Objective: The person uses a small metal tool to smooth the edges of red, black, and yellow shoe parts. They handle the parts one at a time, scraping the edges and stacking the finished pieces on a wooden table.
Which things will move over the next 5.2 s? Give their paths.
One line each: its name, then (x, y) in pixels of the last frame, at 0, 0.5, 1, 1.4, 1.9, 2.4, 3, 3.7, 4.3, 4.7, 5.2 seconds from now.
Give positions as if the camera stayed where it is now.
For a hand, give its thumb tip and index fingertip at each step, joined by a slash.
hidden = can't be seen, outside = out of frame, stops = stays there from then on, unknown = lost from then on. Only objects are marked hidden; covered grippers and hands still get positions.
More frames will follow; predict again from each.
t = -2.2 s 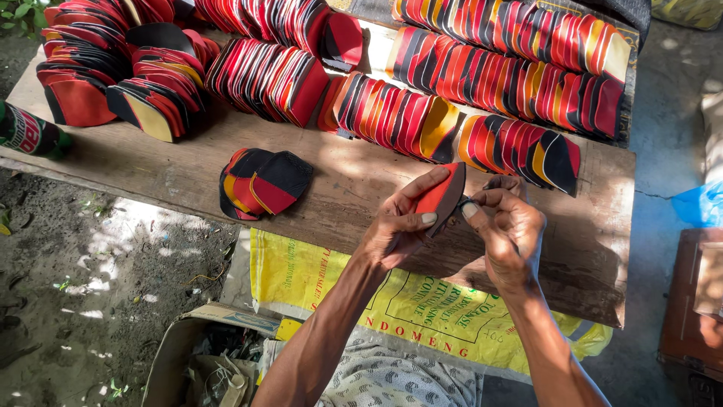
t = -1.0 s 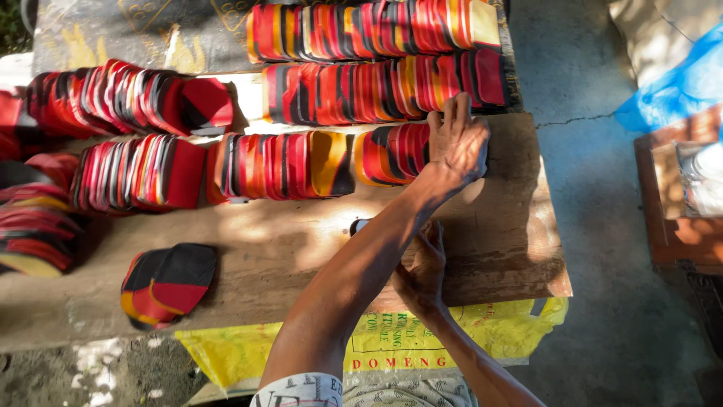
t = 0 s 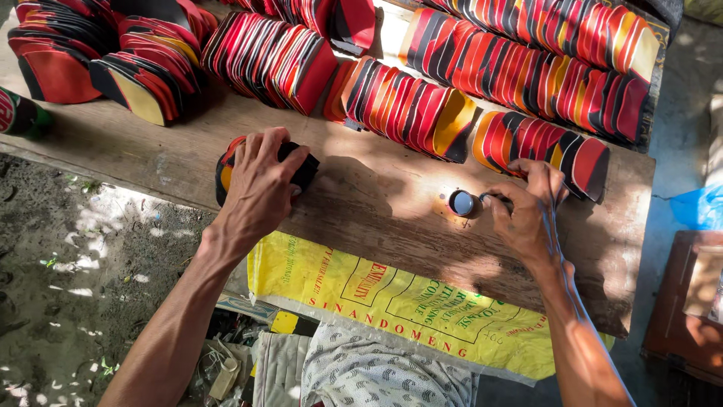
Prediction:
small metal edging tool: (483, 198) (467, 199) (460, 198) (471, 205) (480, 207) (473, 204) (463, 226) (473, 212) (485, 203) (472, 218) (470, 211)
black shoe part with crimson corner: (296, 170) (291, 183) (302, 190) (379, 203) (432, 203) (447, 201) (446, 195) (451, 203) (452, 219) (433, 224) (439, 229)
left hand: (293, 191)/(303, 152) (286, 168)/(289, 158) (295, 163)/(292, 155) (378, 204)/(381, 176) (434, 220)/(441, 172) (451, 223)/(458, 168) (451, 216)/(458, 164) (456, 225)/(463, 170) (446, 245)/(465, 187) (429, 235)/(444, 193) (437, 244)/(454, 200)
right hand: (486, 202)/(489, 192) (472, 207)/(473, 196) (465, 202)/(464, 200) (474, 213)/(476, 205) (487, 215)/(488, 204) (483, 220)/(477, 213) (468, 235)/(465, 225) (478, 226)/(477, 217) (493, 214)/(490, 205) (476, 228)/(476, 217) (471, 223)/(470, 215)

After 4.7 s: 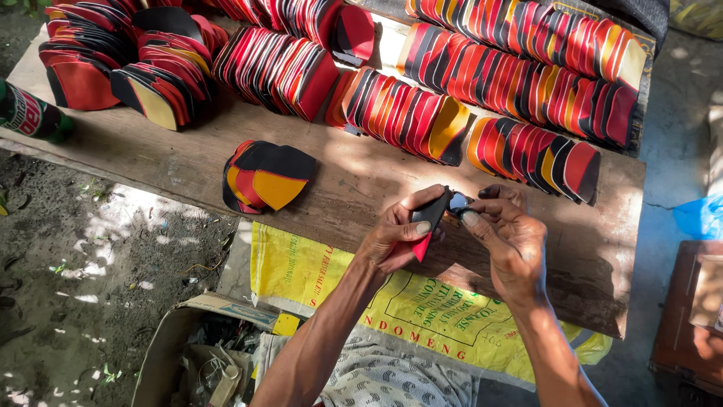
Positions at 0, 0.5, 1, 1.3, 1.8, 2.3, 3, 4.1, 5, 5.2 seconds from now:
small metal edging tool: (464, 211) (463, 206) (465, 199) (464, 205) (478, 199) (454, 215) (470, 196) hidden (467, 200) (449, 200)
black shoe part with crimson corner: (429, 222) (435, 226) (433, 230) (435, 229) (432, 226) (435, 216) (438, 227) (593, 185) (586, 177) (586, 177)
black and yellow shoe part: (284, 179) (284, 179) (284, 179) (284, 179) (284, 179) (284, 179) (284, 179) (284, 179) (284, 179) (299, 180)
left hand: (425, 229)/(440, 191) (432, 237)/(449, 197) (429, 243)/(451, 203) (430, 241)/(451, 199) (427, 238)/(447, 196) (434, 225)/(448, 183) (436, 241)/(455, 198) (587, 181)/(601, 160) (303, 186)/(275, 142) (299, 184)/(288, 148)
right hand: (469, 221)/(469, 211) (463, 217)/(463, 210) (467, 208)/(470, 199) (465, 215)/(465, 206) (484, 208)/(481, 199) (458, 224)/(457, 216) (476, 204)/(477, 198) (515, 224)/(523, 218) (469, 207)/(475, 199) (454, 206)/(454, 199)

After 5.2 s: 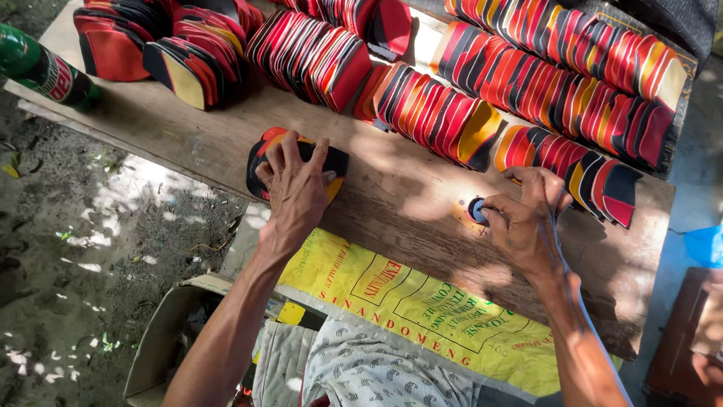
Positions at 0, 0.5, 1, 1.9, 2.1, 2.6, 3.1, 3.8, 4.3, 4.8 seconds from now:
small metal edging tool: (483, 207) (487, 208) (503, 210) (517, 210) (503, 228) (510, 215) (501, 229) (513, 217) (530, 206) (520, 218)
black and yellow shoe part: (331, 173) (343, 171) (458, 205) (489, 211) (490, 206) (494, 199) (492, 196) (482, 223) stops
left hand: (332, 177)/(325, 140) (336, 165)/(345, 147) (456, 206)/(464, 175) (489, 219)/(500, 178) (490, 219)/(501, 174) (492, 218)/(502, 168) (494, 213)/(500, 165) (486, 225)/(498, 193) (487, 234)/(501, 202) (489, 229)/(501, 198)
right hand: (487, 214)/(488, 206) (488, 213)/(490, 205) (512, 223)/(515, 209) (521, 223)/(518, 213) (507, 238)/(504, 227) (513, 230)/(511, 219) (504, 238)/(507, 229) (519, 229)/(515, 220) (533, 215)/(533, 210) (523, 228)/(524, 221)

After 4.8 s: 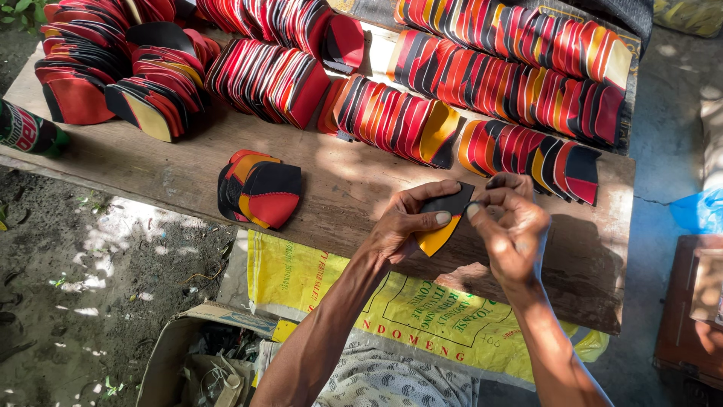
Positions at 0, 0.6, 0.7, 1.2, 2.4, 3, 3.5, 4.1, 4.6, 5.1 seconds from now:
small metal edging tool: (470, 205) (483, 195) (490, 188) (478, 201) hidden hidden (444, 208) (450, 211) (465, 209) (463, 220)
black and yellow shoe part: (444, 217) (446, 222) (446, 221) (449, 217) (606, 175) (589, 183) stops
black and red shoe part: (273, 196) (273, 196) (273, 196) (273, 196) (273, 196) (273, 196) (280, 196) (290, 203) (405, 219) (435, 226)
left hand: (445, 220)/(455, 189) (447, 225)/(460, 195) (447, 225)/(460, 195) (449, 220)/(462, 186) (591, 177)/(604, 153) (570, 167)/(580, 132) (278, 215)/(287, 177) (296, 210)/(295, 174) (405, 214)/(411, 187) (436, 229)/(450, 190)
right hand: (473, 214)/(474, 207) (488, 201)/(488, 197) (491, 202)/(491, 197) (483, 208)/(482, 204) (490, 234)/(502, 224) (490, 240)/(491, 240) (449, 216)/(448, 208) (452, 218)/(454, 209) (474, 220)/(474, 210) (471, 228)/(467, 219)

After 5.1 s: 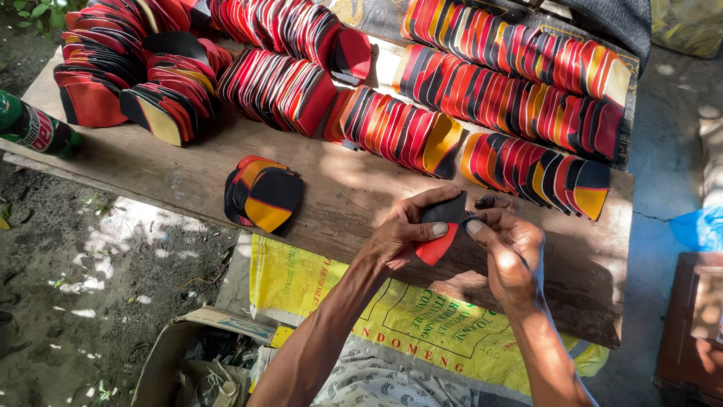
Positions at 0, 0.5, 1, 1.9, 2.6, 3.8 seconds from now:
small metal edging tool: (469, 220) (478, 208) (474, 214) (475, 212) (460, 212) (471, 205)
black and red shoe part: (441, 227) (440, 241) (439, 242) (449, 218) (409, 199) (447, 213)
left hand: (444, 228)/(456, 192) (444, 245)/(462, 209) (442, 247)/(462, 210) (445, 230)/(462, 189) (414, 212)/(412, 184) (434, 234)/(456, 186)
right hand: (476, 228)/(473, 219) (483, 218)/(482, 211) (482, 222)/(479, 215) (483, 221)/(479, 212) (462, 219)/(463, 210) (476, 212)/(472, 206)

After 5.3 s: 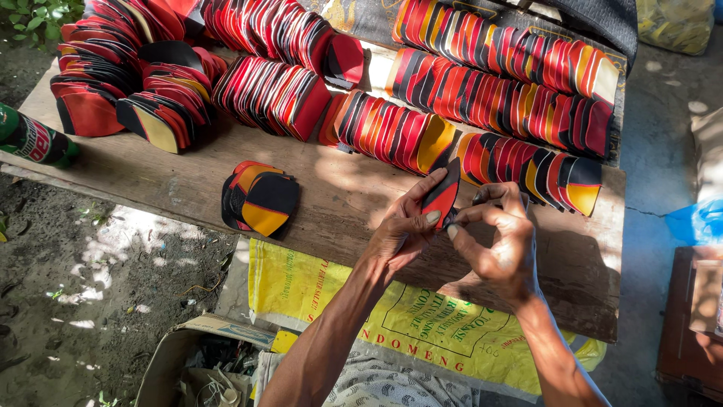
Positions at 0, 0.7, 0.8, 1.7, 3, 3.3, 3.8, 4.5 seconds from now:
small metal edging tool: (451, 224) (472, 209) (478, 202) hidden (478, 230) (475, 228) (474, 227) hidden
black and red shoe part: (442, 197) (449, 210) (452, 216) (614, 199) (593, 206) stops
thick stack of red and black shoe parts: (271, 97) (271, 97) (271, 97) (271, 97) (271, 97) (295, 121) (272, 96) (388, 29)
left hand: (434, 216)/(444, 173) (437, 234)/(454, 186) (439, 240)/(459, 191) (576, 187)/(579, 173) (287, 48)/(245, 39) (326, 110)/(275, 50) (306, 92)/(273, 61) (334, 25)/(362, 21)
right hand: (452, 233)/(459, 220) (473, 220)/(476, 215) (483, 211)/(483, 209) (489, 239)/(504, 229) (481, 238)/(489, 236) (476, 236)/(484, 235) (477, 231)/(485, 233) (528, 115)/(530, 110)

